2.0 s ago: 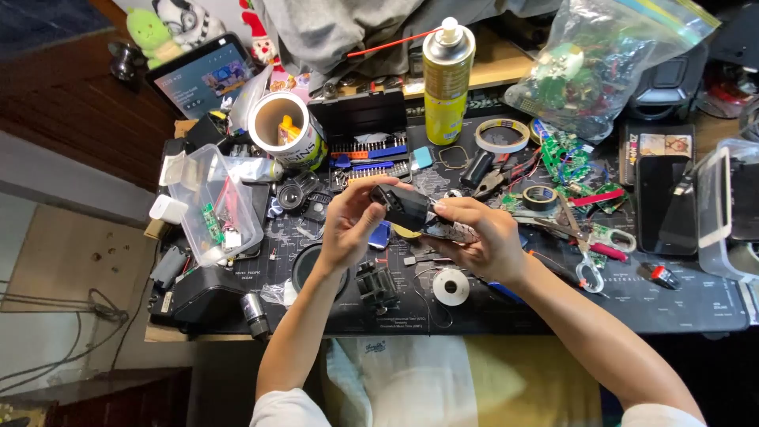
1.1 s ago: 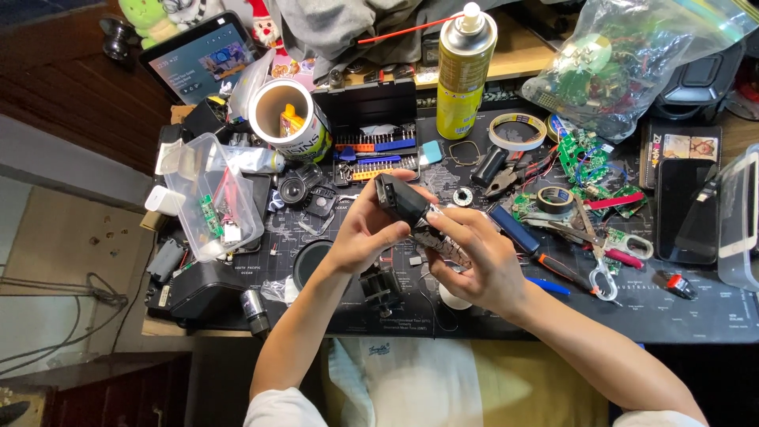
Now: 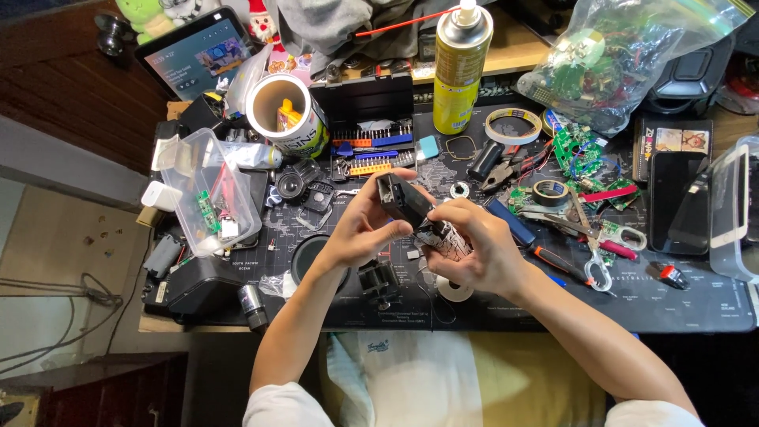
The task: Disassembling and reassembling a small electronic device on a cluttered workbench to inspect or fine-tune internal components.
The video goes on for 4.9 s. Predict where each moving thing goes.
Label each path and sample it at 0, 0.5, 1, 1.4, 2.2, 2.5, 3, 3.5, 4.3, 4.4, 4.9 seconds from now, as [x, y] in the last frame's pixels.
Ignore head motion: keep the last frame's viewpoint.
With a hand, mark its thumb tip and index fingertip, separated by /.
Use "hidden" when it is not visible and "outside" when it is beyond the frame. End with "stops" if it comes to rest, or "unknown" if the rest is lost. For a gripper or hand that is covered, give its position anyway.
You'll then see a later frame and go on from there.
left hand: [416, 231]/[414, 177] [419, 231]/[418, 174] [395, 205]/[397, 153] [422, 227]/[394, 156] [422, 228]/[386, 173] [422, 224]/[394, 185] [403, 219]/[387, 187] [401, 220]/[394, 209] [395, 213]/[387, 198] [396, 212]/[389, 196] [402, 210]/[391, 179]
right hand: [426, 258]/[430, 216] [427, 257]/[432, 216] [427, 243]/[436, 206] [428, 245]/[443, 199] [431, 235]/[438, 193] [436, 236]/[443, 196] [444, 237]/[446, 200] [440, 240]/[447, 207] [437, 236]/[440, 215] [435, 233]/[441, 211] [437, 233]/[446, 207]

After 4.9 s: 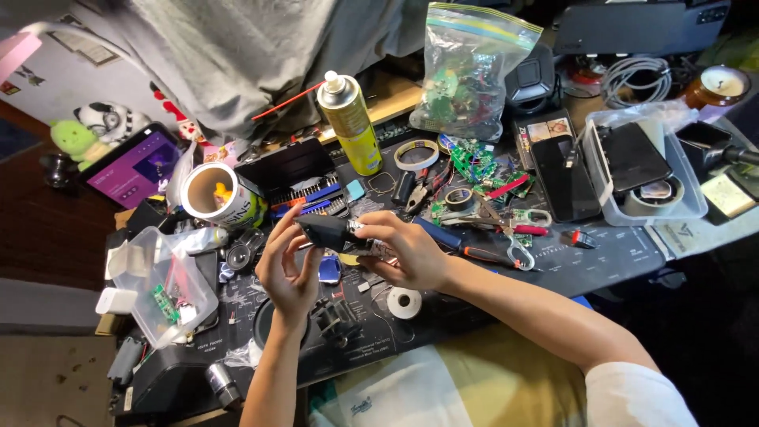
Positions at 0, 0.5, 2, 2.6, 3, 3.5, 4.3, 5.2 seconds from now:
left hand: [319, 245]/[302, 222] [300, 235]/[299, 231] [294, 233]/[303, 219] [293, 231]/[296, 218] [295, 233]/[297, 219] [306, 235]/[305, 221] [312, 237]/[309, 225] [317, 236]/[315, 221]
right hand: [362, 257]/[358, 232] [360, 252]/[353, 231] [357, 243]/[344, 219] [354, 243]/[339, 219] [349, 253]/[342, 219] [350, 250]/[336, 214] [351, 257]/[337, 219] [352, 259]/[337, 222]

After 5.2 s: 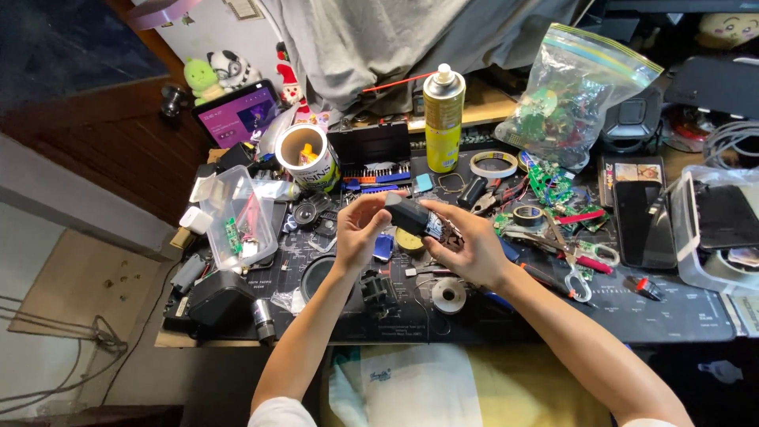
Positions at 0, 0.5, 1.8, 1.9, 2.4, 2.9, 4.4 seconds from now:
black and patterned silver hair clipper: [425, 222] [423, 223] [423, 223] [423, 222] [419, 226] [421, 225] [347, 198]
left hand: [399, 209]/[399, 197] [394, 209]/[397, 197] [396, 207]/[394, 199] [374, 196]/[390, 197] [393, 211]/[390, 210] [390, 207]/[392, 208] [314, 184]/[338, 166]
right hand: [423, 240]/[420, 202] [426, 240]/[420, 204] [426, 242]/[421, 204] [428, 242]/[423, 204] [422, 248]/[419, 208] [425, 244]/[422, 206] [712, 166]/[690, 161]

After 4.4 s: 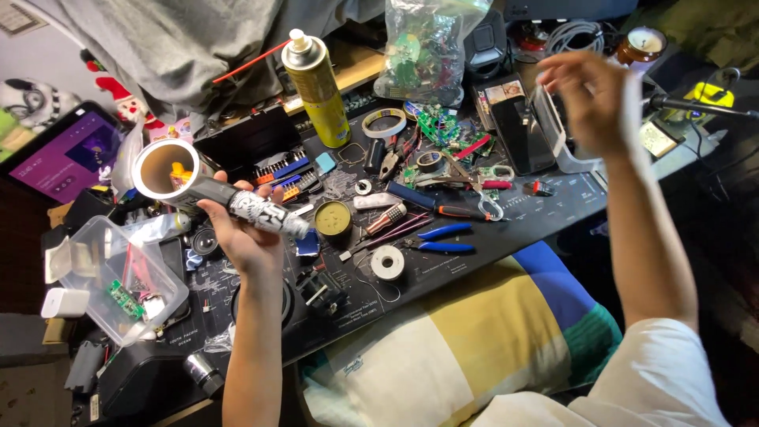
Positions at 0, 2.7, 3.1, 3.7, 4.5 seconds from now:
black and patterned silver hair clipper: [249, 206] outside outside [406, 422] [396, 403]
left hand: [203, 204]/[224, 175] outside outside [376, 382]/[410, 364] [374, 376]/[408, 354]

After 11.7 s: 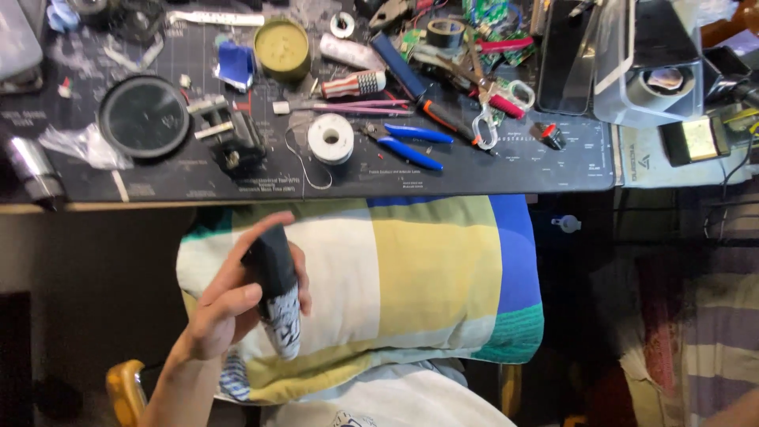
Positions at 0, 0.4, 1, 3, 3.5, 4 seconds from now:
black and patterned silver hair clipper: [276, 291] [220, 179] [201, 47] hidden [637, 8] hidden
left hand: [256, 291]/[287, 218] [186, 174]/[204, 93] [242, 64]/outside [224, 11]/outside [233, 9]/outside [239, 18]/outside

